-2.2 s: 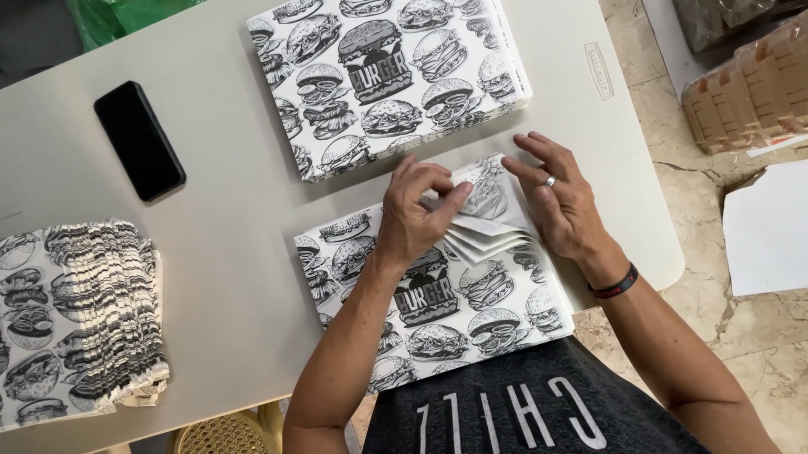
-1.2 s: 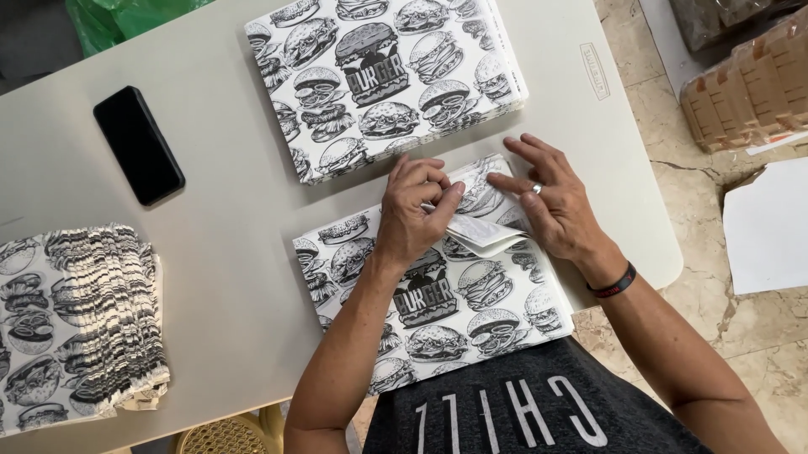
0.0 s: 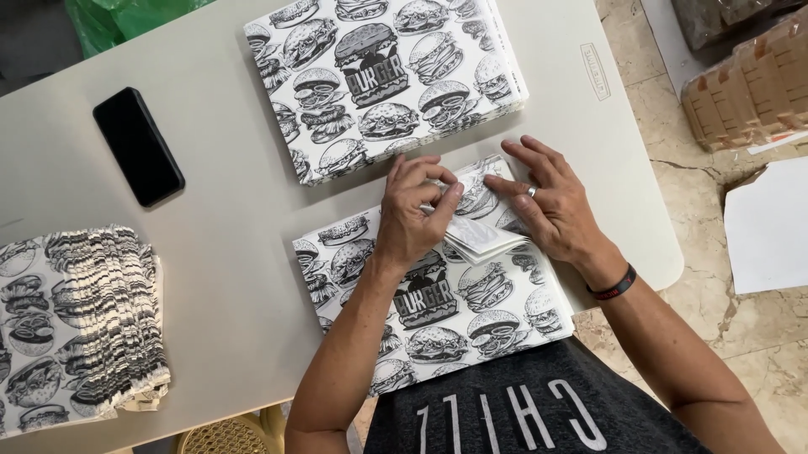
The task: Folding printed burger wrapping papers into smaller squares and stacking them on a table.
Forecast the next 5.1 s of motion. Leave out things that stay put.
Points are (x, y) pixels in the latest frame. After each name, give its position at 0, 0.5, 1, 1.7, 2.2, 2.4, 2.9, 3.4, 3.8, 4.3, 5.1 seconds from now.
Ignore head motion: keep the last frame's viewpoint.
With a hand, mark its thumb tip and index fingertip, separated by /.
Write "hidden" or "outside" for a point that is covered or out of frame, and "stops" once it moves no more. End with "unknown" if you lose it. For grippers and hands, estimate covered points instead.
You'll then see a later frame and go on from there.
left hand: (463, 186)/(445, 216) (458, 184)/(448, 205) (460, 185)/(448, 214) (462, 191)/(445, 218) (460, 189)/(444, 215) (461, 188)/(448, 198) (459, 186)/(447, 215) stops
right hand: (520, 196)/(487, 176) (540, 187)/(503, 166) (522, 191)/(491, 175) (533, 186)/(497, 172) (521, 201)/(484, 180) (541, 195)/(498, 172) (526, 191)/(492, 173) (544, 188)/(505, 161) (530, 187)/(495, 173) (525, 194)/(489, 174) (520, 192)/(490, 174)

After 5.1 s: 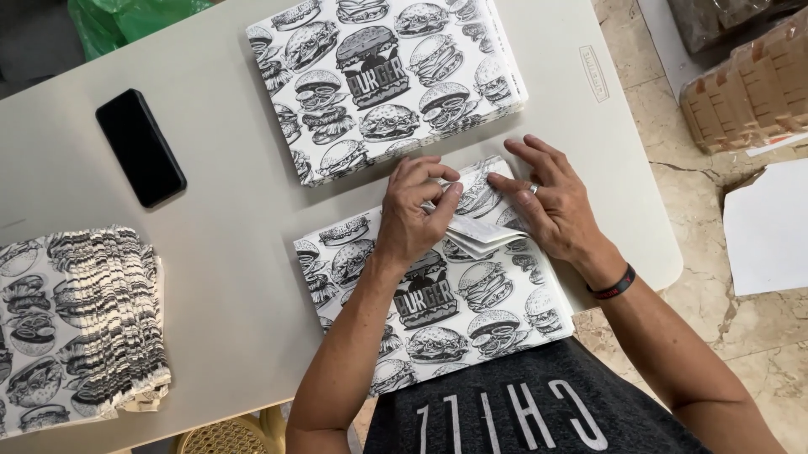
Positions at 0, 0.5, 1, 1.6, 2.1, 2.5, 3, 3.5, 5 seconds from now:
right hand: (520, 192)/(489, 174) (540, 184)/(502, 169) (520, 190)/(489, 175) (545, 184)/(505, 166) (544, 191)/(505, 174) (545, 185)/(502, 173) (517, 189)/(490, 172) (525, 201)/(484, 180) (547, 182)/(503, 166)

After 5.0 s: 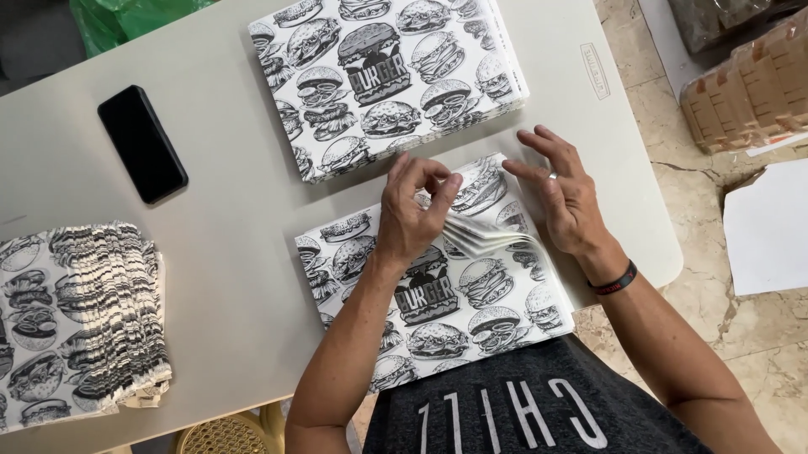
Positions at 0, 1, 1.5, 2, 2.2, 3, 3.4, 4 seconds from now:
left hand: (457, 177)/(448, 197) (462, 179)/(448, 198) (462, 183)/(444, 212) (463, 184)/(441, 213) (465, 185)/(448, 192) (465, 181)/(450, 214) (455, 175)/(448, 206) (461, 188)/(448, 213)
right hand: (548, 179)/(504, 163) (540, 180)/(502, 163) (519, 187)/(488, 173) (546, 180)/(505, 161) (543, 179)/(503, 164) (518, 189)/(488, 173) (539, 179)/(500, 162) (507, 182)/(491, 170)

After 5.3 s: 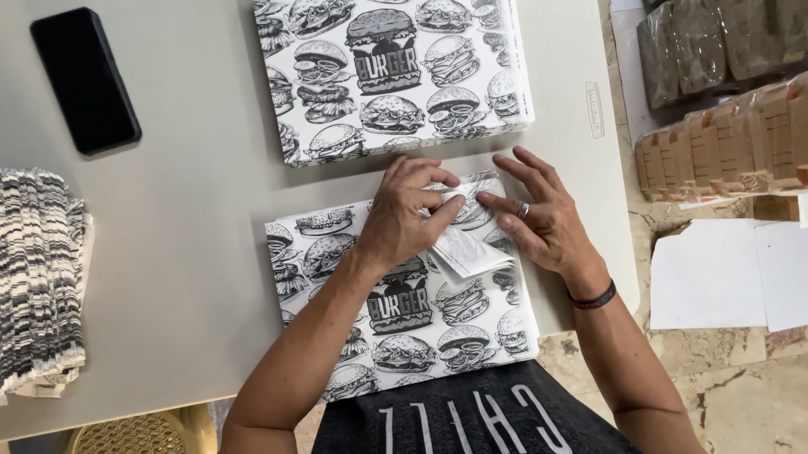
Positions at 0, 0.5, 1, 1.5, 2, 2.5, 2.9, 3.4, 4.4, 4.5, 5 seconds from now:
left hand: (460, 201)/(438, 222) (456, 202)/(432, 220) (466, 205)/(444, 218) (464, 203)/(433, 225) (468, 203)/(439, 228) (464, 203)/(435, 221) (466, 201)/(440, 230) (462, 201)/(436, 224) (460, 200)/(436, 224) (460, 200)/(436, 225) (460, 222)/(452, 204)
right hand: (500, 217)/(479, 197) (494, 227)/(474, 200) (516, 210)/(495, 181) (505, 219)/(480, 194) (519, 208)/(492, 187) (518, 212)/(494, 185) (517, 207)/(491, 190) (507, 219)/(485, 189) (519, 213)/(498, 176) (525, 211)/(504, 171) outside

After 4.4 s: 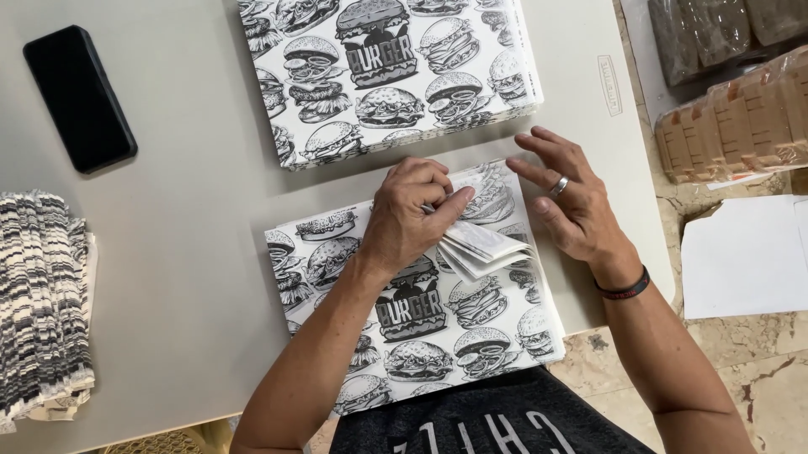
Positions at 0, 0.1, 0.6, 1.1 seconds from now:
left hand: (466, 193)/(443, 221) (466, 193)/(443, 221) (468, 217)/(458, 198) (457, 206)/(452, 209)
right hand: (532, 202)/(506, 163) (539, 199)/(513, 157) outside outside

